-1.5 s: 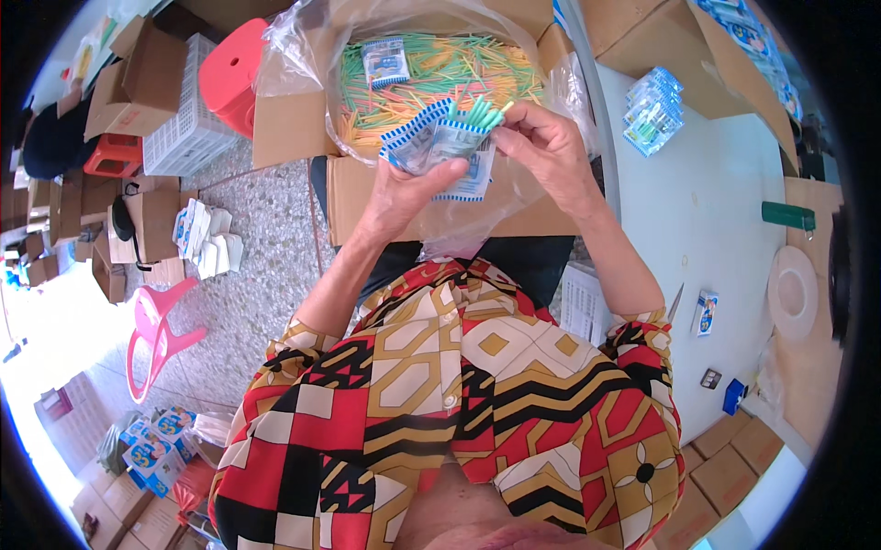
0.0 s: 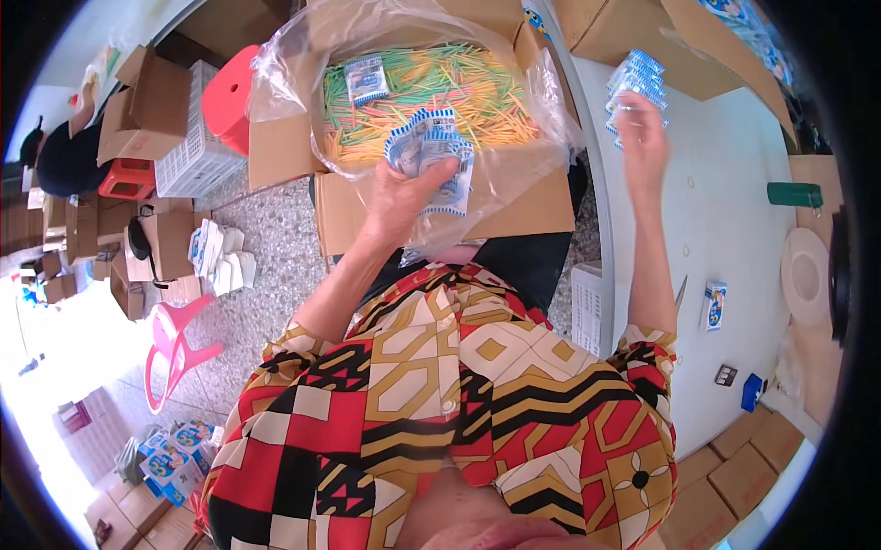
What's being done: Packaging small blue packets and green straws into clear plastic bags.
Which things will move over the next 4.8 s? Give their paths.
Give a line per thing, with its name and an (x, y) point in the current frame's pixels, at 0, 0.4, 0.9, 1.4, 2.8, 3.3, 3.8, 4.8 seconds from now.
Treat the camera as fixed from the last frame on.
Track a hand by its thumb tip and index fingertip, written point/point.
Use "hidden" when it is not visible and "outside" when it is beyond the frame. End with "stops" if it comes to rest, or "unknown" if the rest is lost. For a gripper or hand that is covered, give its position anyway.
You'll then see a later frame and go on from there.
bunch of empty blue-striped packets: (424, 148) (408, 153) (400, 145) (395, 145) (393, 177) (406, 192) (385, 182) (345, 189)
blue-striped clear packet: hidden (443, 175) (441, 168) (438, 164) (423, 191) (427, 203) (407, 194) (384, 191)
left hand: (455, 164)/(451, 142) (441, 169)/(436, 150) (434, 177)/(429, 143) (436, 178)/(428, 148) (432, 192)/(424, 167) (427, 205)/(426, 200) (410, 194)/(410, 179) (386, 199)/(371, 177)
right hand: (620, 118)/(624, 104) (448, 170)/(457, 150) (451, 147)/(454, 135) (446, 149)/(452, 132) (448, 173)/(435, 161) (445, 192)/(429, 184) (420, 195)/(421, 192) (432, 65)/(421, 50)

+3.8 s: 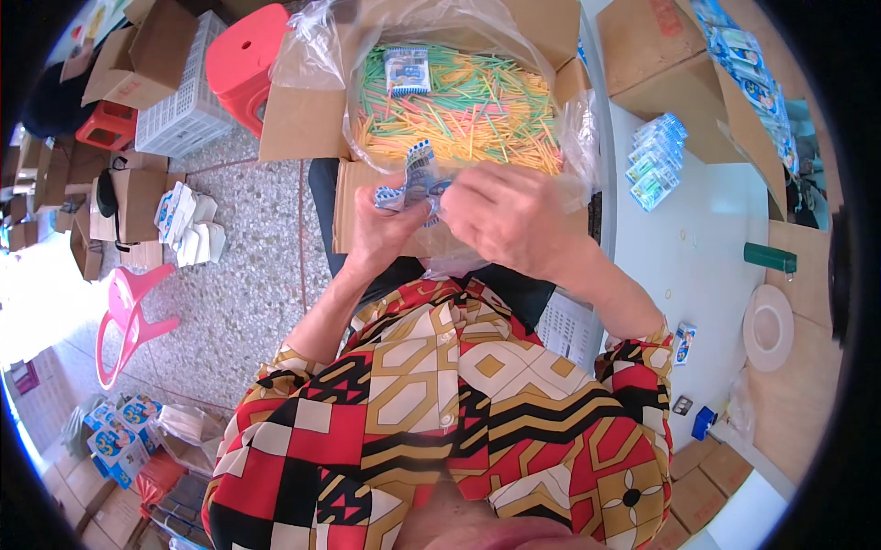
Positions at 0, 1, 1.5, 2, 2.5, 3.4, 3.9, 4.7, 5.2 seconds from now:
bunch of empty blue-striped packets: (407, 183) (360, 182) (365, 180) (368, 182) (373, 182) (384, 178) (407, 171) (445, 165) (464, 146)
blue-striped clear packet: (435, 202) (403, 192) (410, 192) (414, 194) (418, 194) (428, 193) (442, 184) (489, 166) (501, 153)
bunch of green straws: hidden hidden hidden hidden (478, 54) (492, 151) (522, 109) (541, 118) (547, 113)
left hand: (432, 201)/(434, 185) (404, 201)/(390, 174) (411, 205)/(394, 173) (415, 204)/(400, 177) (419, 207)/(407, 175) (432, 207)/(417, 166) (434, 195)/(433, 176) (465, 185)/(459, 179) (482, 169)/(471, 163)
right hand: (456, 208)/(460, 205) (458, 69)/(451, 51) (457, 65)/(450, 58) (453, 65)/(449, 66) (484, 70)/(488, 65) (492, 174)/(500, 169) (509, 122)/(504, 114) (514, 141)/(511, 132) (518, 137)/(517, 122)

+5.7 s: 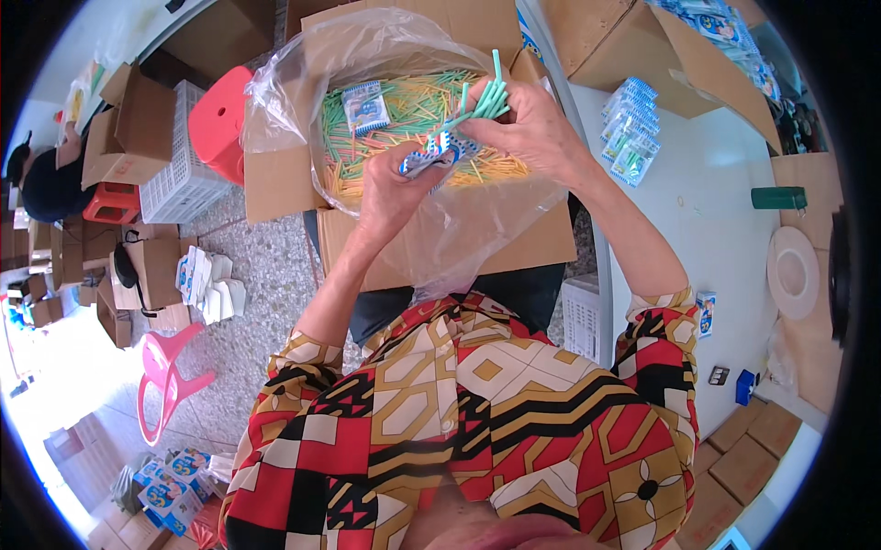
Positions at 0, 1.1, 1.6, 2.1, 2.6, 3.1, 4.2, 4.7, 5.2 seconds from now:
bunch of empty blue-striped packets: (424, 155) (417, 145) (409, 145) (407, 145) (391, 136) (373, 141) (438, 164) (410, 181) (400, 191)
blue-striped clear packet: (457, 148) (451, 151) (445, 157) (452, 158) (460, 133) (552, 120) (623, 161) stops
blue-striped clear packet: hidden hidden hidden hidden hidden hidden (460, 151) (444, 186) (432, 196)
bunch of green straws: (486, 100) (462, 116) (454, 128) (457, 132) (460, 145) (546, 129) hidden hidden hidden
left hand: (441, 169)/(430, 166) (444, 161)/(440, 147) (439, 164)/(435, 143) (447, 173)/(440, 139) (433, 159)/(424, 128) (390, 149)/(385, 129) (453, 174)/(452, 154) (437, 193)/(436, 177) (435, 202)/(427, 181)
right hand: (461, 131)/(462, 117) (468, 106)/(447, 84) (474, 84)/(448, 57) (465, 129)/(447, 127) (492, 112)/(481, 105) (575, 112)/(571, 102) (496, 140)/(493, 128) (454, 165)/(456, 146) (457, 187)/(443, 157)

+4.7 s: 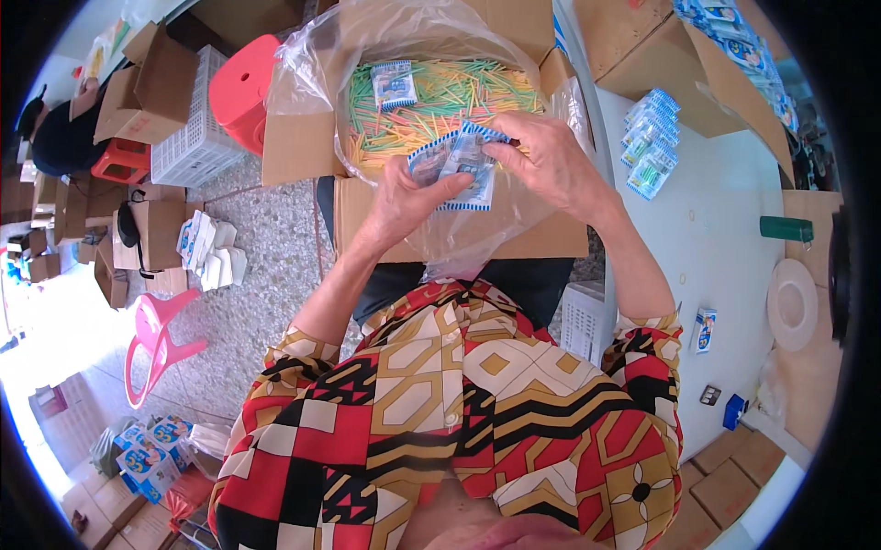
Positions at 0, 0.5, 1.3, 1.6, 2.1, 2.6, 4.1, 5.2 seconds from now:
bunch of empty blue-striped packets: (438, 162) (427, 170) (434, 221) (437, 230) (414, 199) (368, 197) (375, 198) (364, 200)
blue-striped clear packet: (472, 170) (461, 179) (467, 229) (475, 226) (444, 199) (410, 198) (418, 199) (404, 197)
bunch of yellow and green straws: hidden hidden hidden hidden hidden hidden (508, 94) (440, 129)
left hand: (465, 177)/(464, 161) (461, 186)/(455, 165) (457, 233)/(453, 222) (471, 247)/(467, 234) (444, 213)/(442, 193) (412, 208)/(403, 183) (419, 208)/(412, 182) (406, 211)/(393, 181)
right hand: (487, 151)/(491, 132) (488, 172)/(480, 140) (500, 236)/(496, 227) (501, 231)/(501, 217) (469, 176)/(465, 169) (514, 90)/(513, 79) (500, 96)/(506, 99) (436, 138)/(439, 122)

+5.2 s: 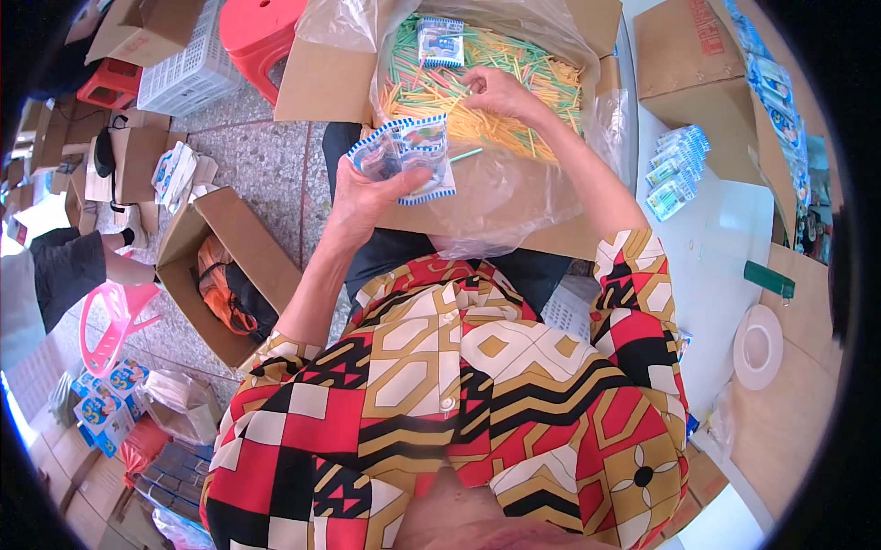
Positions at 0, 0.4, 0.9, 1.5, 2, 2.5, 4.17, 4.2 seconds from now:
bunch of empty blue-striped packets: (381, 154) (379, 149) (413, 150) (418, 138) (420, 136) (439, 140) (475, 106) (478, 107)
blue-striped clear packet: (428, 159) (425, 155) (445, 148) (452, 138) (477, 154) (490, 161) (529, 126) (531, 127)
bunch of yellow and green straws: (465, 94) (456, 90) (467, 83) (551, 112) (545, 125) (543, 132) (531, 89) (534, 89)
left hand: (428, 175)/(418, 139) (427, 169)/(422, 139) (442, 173)/(437, 149) (447, 162)/(442, 126) (467, 165)/(462, 131) (478, 173)/(475, 139) (516, 130)/(515, 108) (518, 133)/(516, 111)
right hand: (460, 102)/(464, 86) (455, 100)/(468, 81) (470, 95)/(468, 82) (536, 118)/(539, 119) (533, 120)/(537, 125) (529, 133)/(536, 137) (573, 99)/(551, 82) (569, 104)/(550, 87)

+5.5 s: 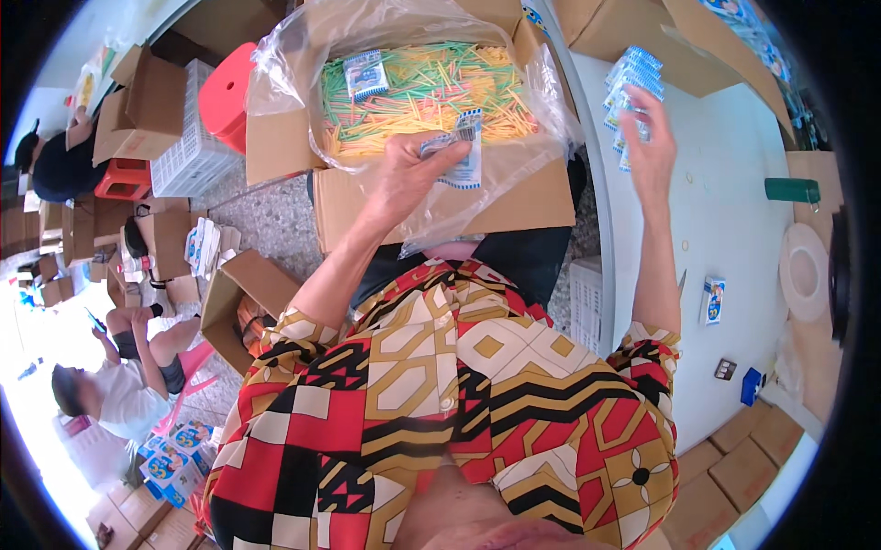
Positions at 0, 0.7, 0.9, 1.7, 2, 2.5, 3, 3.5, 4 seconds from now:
bunch of empty blue-striped packets: (457, 151) (458, 164) (452, 154) (455, 172) (462, 180) (461, 182) (451, 168) (434, 172) (420, 169)
left hand: (463, 150)/(467, 151) (452, 166)/(452, 174) (447, 162)/(443, 168) (453, 180)/(449, 179) (459, 190)/(453, 186) (458, 198)/(451, 191) (454, 195)/(450, 189) (441, 188)/(436, 185) (427, 184)/(421, 177)
right hand: (617, 118)/(626, 91) (472, 149)/(476, 134) (476, 144)/(473, 118) (478, 157)/(468, 139) (482, 160)/(478, 146) (472, 188)/(471, 171) (456, 174)/(452, 157) (445, 183)/(446, 169) (432, 174)/(428, 164)

